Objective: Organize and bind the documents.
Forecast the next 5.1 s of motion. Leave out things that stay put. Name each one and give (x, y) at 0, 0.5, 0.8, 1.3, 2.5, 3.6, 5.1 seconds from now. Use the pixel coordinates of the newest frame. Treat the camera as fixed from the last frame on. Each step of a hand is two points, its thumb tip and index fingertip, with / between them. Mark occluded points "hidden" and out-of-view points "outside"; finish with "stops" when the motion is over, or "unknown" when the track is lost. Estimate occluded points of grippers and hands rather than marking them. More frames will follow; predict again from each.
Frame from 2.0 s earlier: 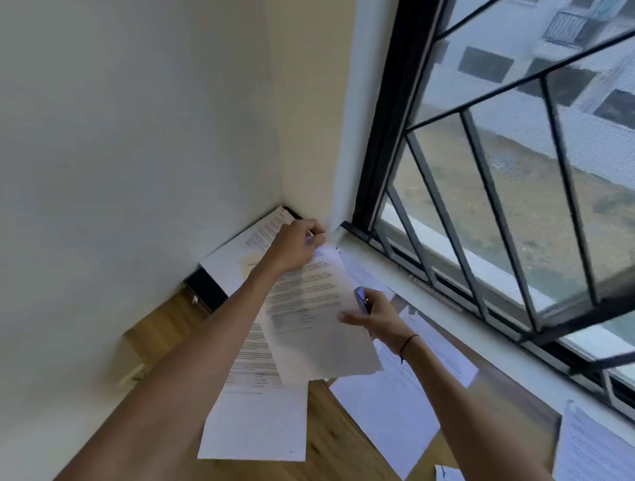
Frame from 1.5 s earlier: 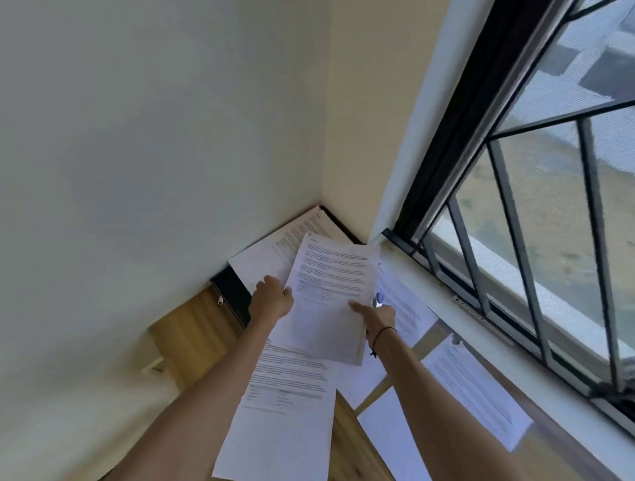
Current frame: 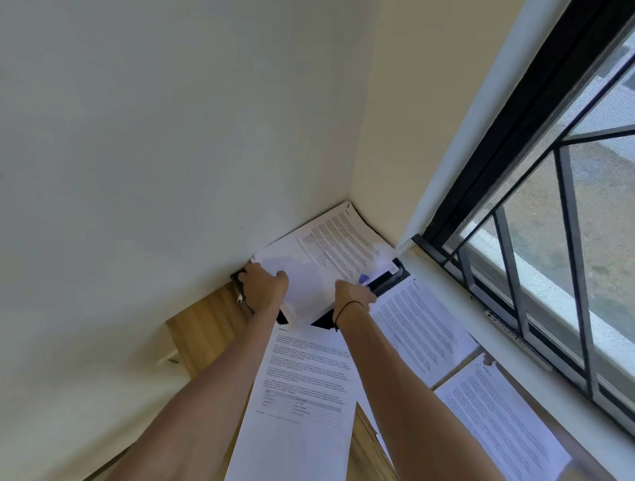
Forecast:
small blue and silver stapler: (363, 281) (329, 263) (327, 270) stops
left hand: (281, 277)/(258, 272) (276, 282)/(267, 283) (280, 288)/(266, 277) (280, 342)/(272, 344) (397, 401)/(387, 365) (460, 457)/(454, 414) outside
right hand: (338, 285)/(356, 293) (330, 278)/(340, 267) (328, 278)/(346, 266) (348, 363)/(357, 346) (432, 409)/(454, 384) (483, 462)/(497, 440) outside

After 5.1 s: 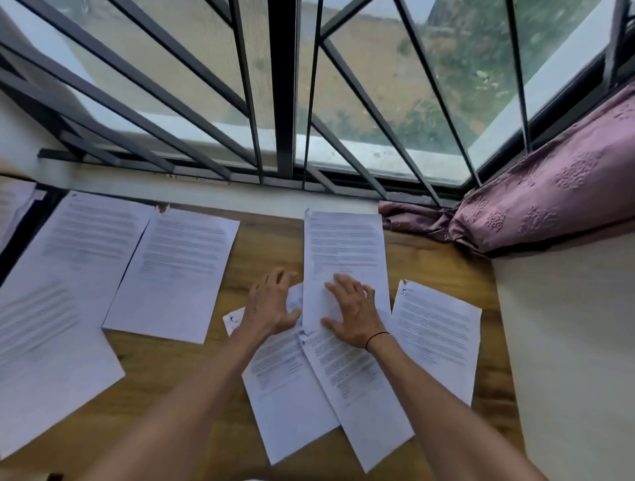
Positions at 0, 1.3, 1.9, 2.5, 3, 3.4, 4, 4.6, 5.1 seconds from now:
printed white sheet: (359, 392) (359, 392) (374, 363) (363, 290) (342, 269) (346, 280) (335, 331) (316, 344) (309, 350)
printed white sheet with torn corner: (344, 263) (344, 263) (344, 263) (344, 263) (337, 276) (341, 289) (326, 338) (308, 350) (302, 357)
printed white sheet with dark corner mark: (283, 382) (283, 382) (283, 382) (283, 382) (283, 382) (283, 382) (291, 400) (276, 395) (269, 386)
left hand: (301, 310)/(293, 275) (363, 338)/(357, 304) (325, 340)/(317, 296) (311, 277)/(300, 261) (314, 254)/(301, 245) (323, 270)/(314, 263) (283, 313)/(293, 320) (237, 333)/(235, 336) (235, 333)/(233, 329)
right hand: (324, 318)/(330, 285) (379, 320)/(396, 299) (385, 322)/(398, 315) (376, 263)/(383, 263) (358, 251)/(382, 246) (360, 256)/(363, 251) (352, 293)/(357, 294) (335, 304)/(339, 302) (332, 310)/(336, 305)

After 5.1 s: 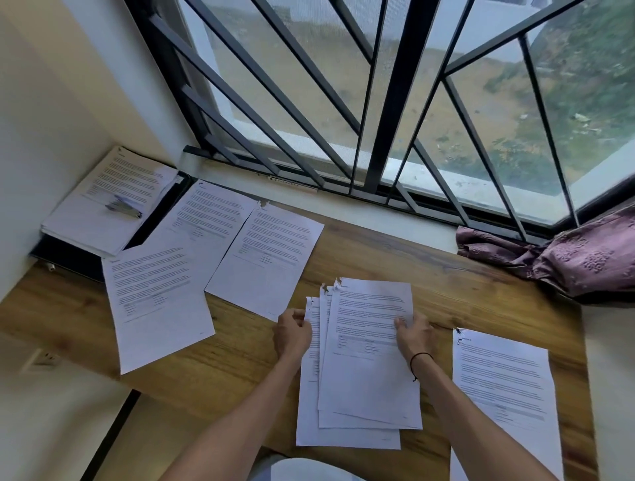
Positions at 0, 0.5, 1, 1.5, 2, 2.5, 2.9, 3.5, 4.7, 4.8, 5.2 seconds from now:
printed sheet with small table: (157, 303) (157, 303) (157, 303) (157, 303) (157, 303) (130, 277) hidden hidden hidden hidden hidden
printed white sheet: (373, 350) (342, 313) (298, 290) (236, 280) (180, 284) (167, 294) (175, 275) (146, 193) (174, 226) (176, 234) (172, 247)
printed white sheet with torn corner: (362, 357) (332, 317) (289, 295) (228, 288) (169, 289) hidden hidden hidden hidden hidden hidden
left hand: (307, 319)/(305, 315) (285, 292)/(284, 291) (250, 278)/(253, 281) (191, 276)/(195, 278) (136, 289)/(134, 288) (139, 277)/(136, 288) (162, 263)/(164, 256) (147, 199)/(138, 180) (151, 214)/(157, 209) (142, 215)/(154, 211) (145, 226)/(157, 225)
right hand: (399, 319)/(403, 316) (378, 287)/(381, 284) (333, 266)/(337, 262) (268, 251)/(273, 245) (210, 252)/(212, 247) (184, 259)/(196, 253) (194, 246)/(203, 241) (168, 188)/(174, 173) (211, 222)/(208, 227) (215, 229)/(210, 231) (204, 218)/(207, 219)

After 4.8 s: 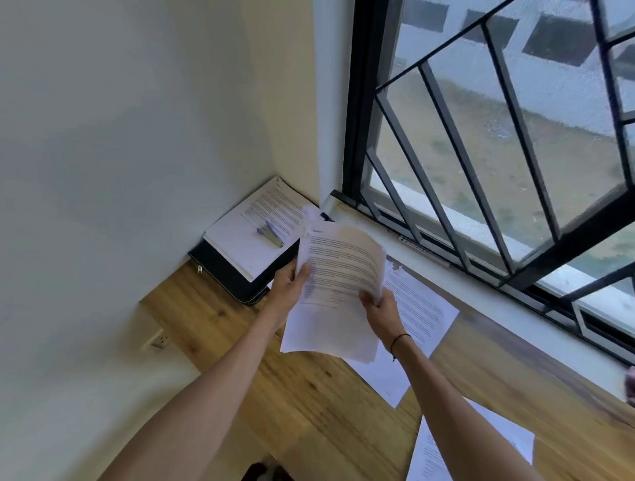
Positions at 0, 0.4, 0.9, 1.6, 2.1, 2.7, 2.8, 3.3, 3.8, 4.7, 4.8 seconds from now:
printed white sheet: (335, 291) (330, 303) (327, 252) (332, 244) (348, 252) (360, 264) (361, 262) (358, 269) (317, 326) (301, 326) (300, 326)
left hand: (312, 263)/(317, 259) (308, 272)/(313, 271) (316, 262)/(321, 258) (327, 229)/(315, 236) (320, 232)/(322, 233) (328, 263)/(330, 259) (327, 260)/(329, 257) (319, 266)/(318, 272) (302, 302)/(304, 301) (276, 304)/(272, 306) (278, 304)/(270, 305)
right hand: (363, 291)/(357, 291) (362, 281)/(361, 280) (347, 271)/(346, 268) (375, 263)/(376, 262) (397, 275)/(400, 267) (391, 289)/(397, 277) (397, 287)/(403, 275) (389, 305)/(396, 300) (360, 325)/(361, 320) (352, 331)/(357, 328) (353, 331)/(360, 326)

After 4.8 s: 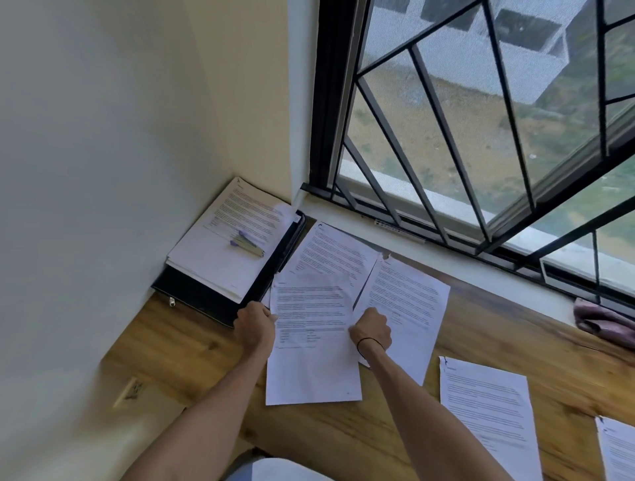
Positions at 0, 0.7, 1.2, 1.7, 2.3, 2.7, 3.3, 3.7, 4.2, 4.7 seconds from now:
small blue and silver stapler: (248, 244) (248, 244) (242, 239) (276, 235) (321, 273) (349, 279) (366, 319) (362, 319) (356, 282) (356, 281)
left hand: (278, 320)/(270, 323) (256, 277)/(249, 286) (241, 264)/(230, 270) (276, 283)/(269, 276) (273, 325)/(285, 275) (270, 323)/(282, 273) (301, 342)/(293, 318) (305, 374)/(318, 327) (306, 373)/(319, 328) (326, 285)/(324, 265)
right hand: (359, 327)/(363, 321) (318, 280)/(328, 281) (235, 252)/(253, 234) (280, 248)/(280, 235) (309, 278)/(324, 280) (338, 281)/(350, 285) (349, 320)/(367, 326) (347, 328)/(360, 328) (347, 292)/(351, 293) (347, 292)/(350, 291)

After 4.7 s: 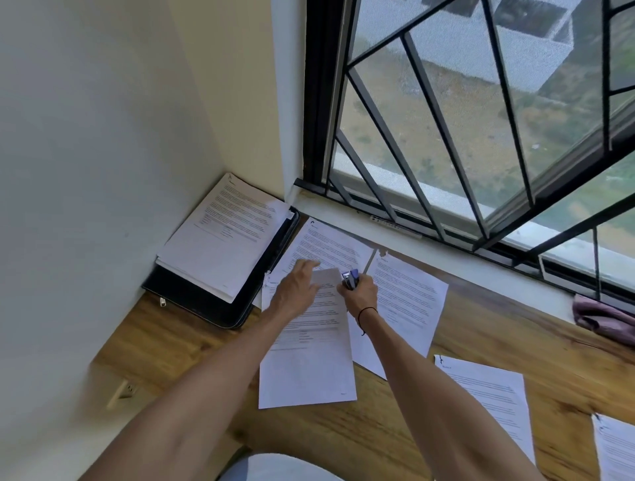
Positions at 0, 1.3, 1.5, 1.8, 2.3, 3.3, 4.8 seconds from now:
small blue and silver stapler: (350, 280) (347, 275) (347, 275) (347, 276) (358, 264) (359, 277) (247, 227)
printed white sheet: (308, 339) (309, 331) (311, 331) (310, 334) (309, 333) (306, 318) (218, 237)
left hand: (319, 284)/(318, 264) (343, 275)/(339, 273) (344, 277)/(339, 277) (338, 277)/(340, 276) (321, 273)/(322, 262) (279, 293)/(271, 296) (225, 245)/(216, 225)
right hand: (342, 291)/(344, 290) (341, 286)/(349, 278) (344, 286)/(351, 278) (344, 285)/(350, 278) (344, 272)/(356, 262) (336, 285)/(350, 287) (248, 236)/(257, 226)

